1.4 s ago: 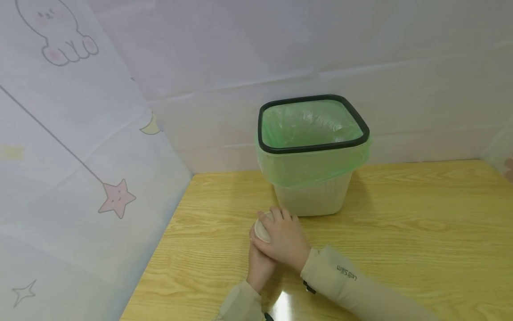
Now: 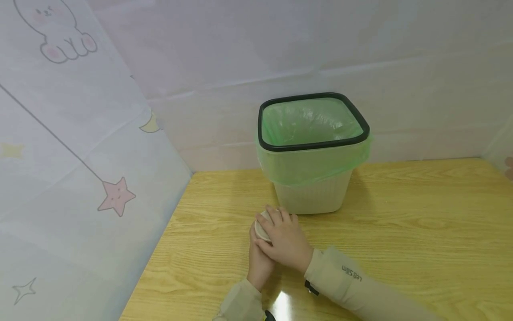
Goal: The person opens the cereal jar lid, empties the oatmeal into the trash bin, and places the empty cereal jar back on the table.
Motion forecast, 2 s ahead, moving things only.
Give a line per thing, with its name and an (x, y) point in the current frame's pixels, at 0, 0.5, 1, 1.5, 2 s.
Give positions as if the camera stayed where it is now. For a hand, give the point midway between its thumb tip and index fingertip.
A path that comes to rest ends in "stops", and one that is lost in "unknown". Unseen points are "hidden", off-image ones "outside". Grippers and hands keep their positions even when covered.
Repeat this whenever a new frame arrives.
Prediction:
beige round jar lid: (269, 226) (269, 227) (273, 219) (319, 230) (332, 246)
right hand: (261, 229) (262, 228) (267, 222) (313, 228) (328, 247)

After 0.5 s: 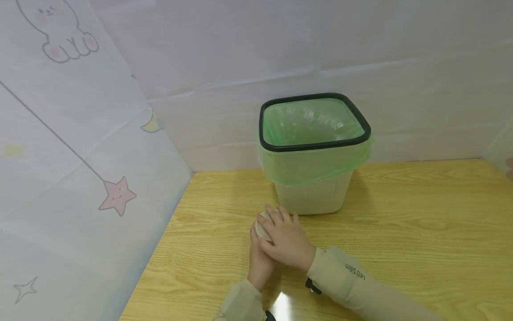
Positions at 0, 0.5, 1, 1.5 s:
beige round jar lid: (269, 226) (274, 219) (319, 230) (333, 246)
right hand: (263, 227) (268, 222) (313, 229) (329, 247)

